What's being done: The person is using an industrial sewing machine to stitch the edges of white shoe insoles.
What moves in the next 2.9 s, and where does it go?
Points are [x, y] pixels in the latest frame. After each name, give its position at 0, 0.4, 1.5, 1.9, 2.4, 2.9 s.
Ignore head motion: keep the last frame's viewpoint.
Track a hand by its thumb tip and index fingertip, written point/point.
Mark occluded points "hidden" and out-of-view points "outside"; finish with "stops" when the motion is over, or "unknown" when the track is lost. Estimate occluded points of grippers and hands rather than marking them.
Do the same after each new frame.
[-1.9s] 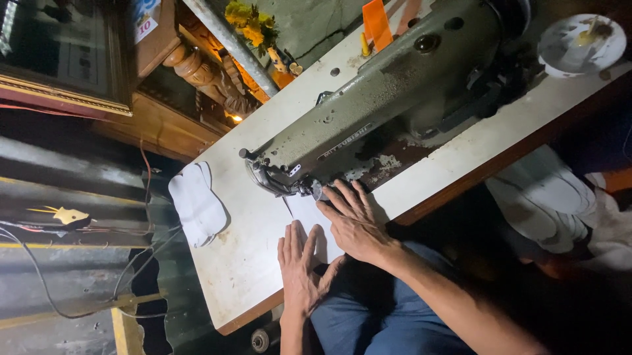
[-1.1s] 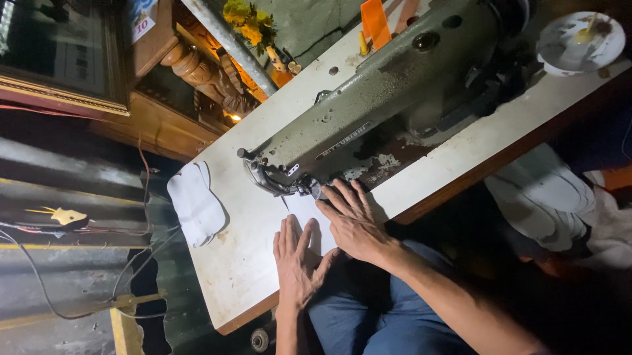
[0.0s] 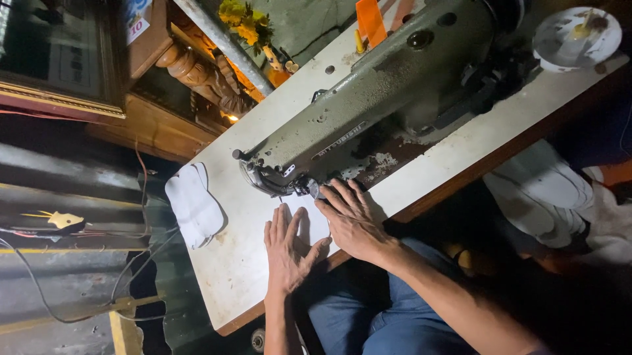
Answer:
left hand: [323, 242]/[300, 209] [320, 240]/[294, 204] [318, 231]/[288, 199] [316, 228]/[286, 198] [315, 225]/[285, 196] [313, 222]/[282, 193]

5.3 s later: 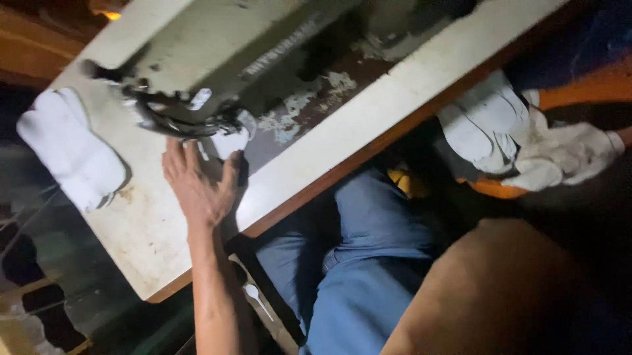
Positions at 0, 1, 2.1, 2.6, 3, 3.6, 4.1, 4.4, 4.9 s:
white shoe insole: [223, 141] [181, 136] [202, 166] [206, 166] [215, 169] [232, 172] [240, 182] [240, 182] [238, 176]
left hand: [237, 154]/[193, 126] [231, 160]/[196, 140] [237, 180]/[210, 165] [232, 181]/[214, 167] [238, 178]/[217, 167] [262, 202]/[233, 184] [280, 235]/[252, 206] stops
right hand: outside [263, 167]/[259, 143] [266, 162]/[258, 140] [267, 161]/[260, 141] [267, 161]/[260, 140] stops

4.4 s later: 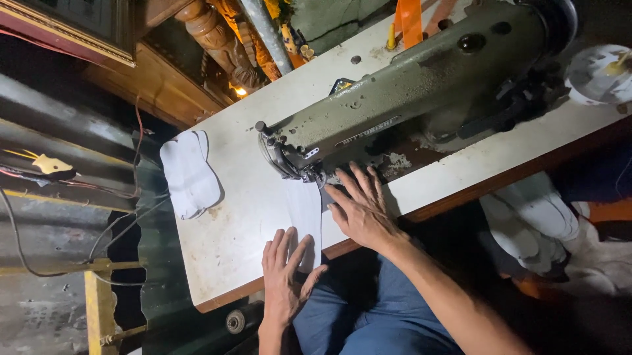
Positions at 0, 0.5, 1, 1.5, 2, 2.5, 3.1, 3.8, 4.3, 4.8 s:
white shoe insole: [304, 218] [304, 213] [305, 211] [306, 208] [307, 206] [308, 203] [308, 198] [306, 194] stops
left hand: [325, 268]/[308, 237] [322, 268]/[308, 236] [318, 263]/[306, 234] [322, 257]/[302, 227] [325, 253]/[305, 222] [327, 248]/[305, 217] [331, 240]/[306, 211] [327, 233]/[306, 205] [329, 228]/[305, 202] [327, 222]/[302, 197]

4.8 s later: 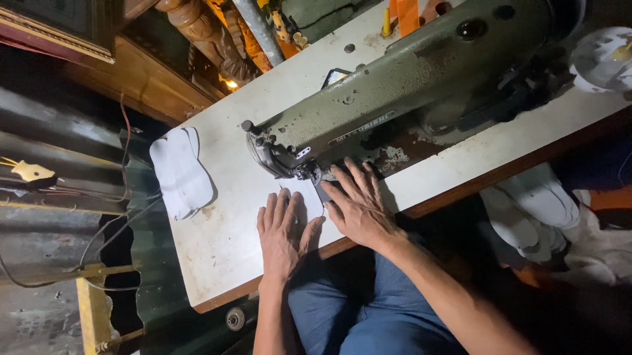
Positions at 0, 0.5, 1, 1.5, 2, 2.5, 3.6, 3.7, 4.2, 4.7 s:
white shoe insole: [298, 187] [300, 189] [300, 190] [299, 186] [299, 184] [297, 183] [284, 149] [280, 149] [271, 148] [272, 151]
off-white cloth rag: [594, 245] [594, 245] [594, 245] [594, 245] [594, 245] [594, 245] [584, 244] [581, 249] [584, 250] [596, 269]
left hand: [322, 221]/[297, 195] [320, 215]/[294, 190] [317, 209]/[292, 184] [312, 203]/[288, 181] [309, 201]/[286, 175] [307, 200]/[285, 172] [310, 198]/[291, 182] [308, 197]/[290, 174] stops
right hand: [328, 203]/[323, 185] [326, 203]/[323, 186] [325, 203]/[322, 186] [331, 203]/[325, 188] [365, 244]/[356, 225] [433, 242]/[444, 219] [594, 255]/[598, 250] [599, 246]/[613, 246] [600, 258]/[622, 252] outside

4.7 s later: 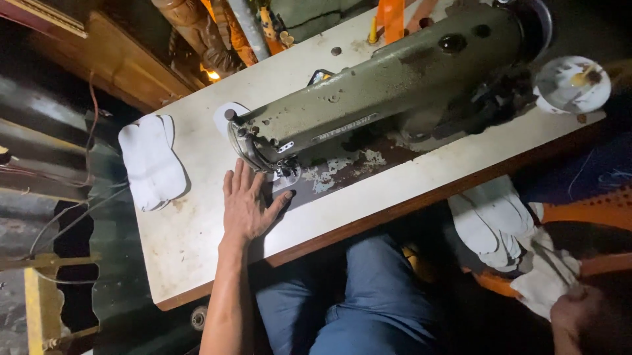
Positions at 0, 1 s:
white shoe insole: [255, 145] [223, 159]
off-white cloth rag: [546, 276] [533, 271]
left hand: [288, 193]/[267, 173] [248, 191]/[235, 184]
right hand: [582, 283]/[584, 285] [540, 263]/[560, 262]

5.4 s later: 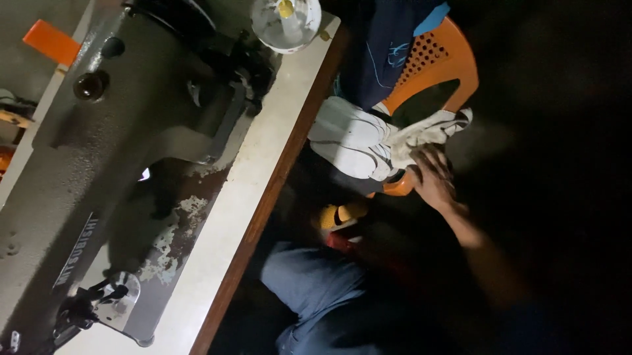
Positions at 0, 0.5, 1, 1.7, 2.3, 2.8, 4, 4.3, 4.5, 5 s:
white shoe insole: [346, 150] [346, 150] [346, 154] [354, 164] [250, 295] outside outside outside outside outside
right hand: [407, 166]/[413, 153] [399, 139]/[408, 128] [357, 170]/[356, 151] [386, 174]/[387, 169] [287, 306]/[290, 313] [198, 303]/[188, 280] [146, 333]/[116, 311] [154, 318]/[114, 295] [159, 334]/[131, 300] [160, 317]/[133, 270]

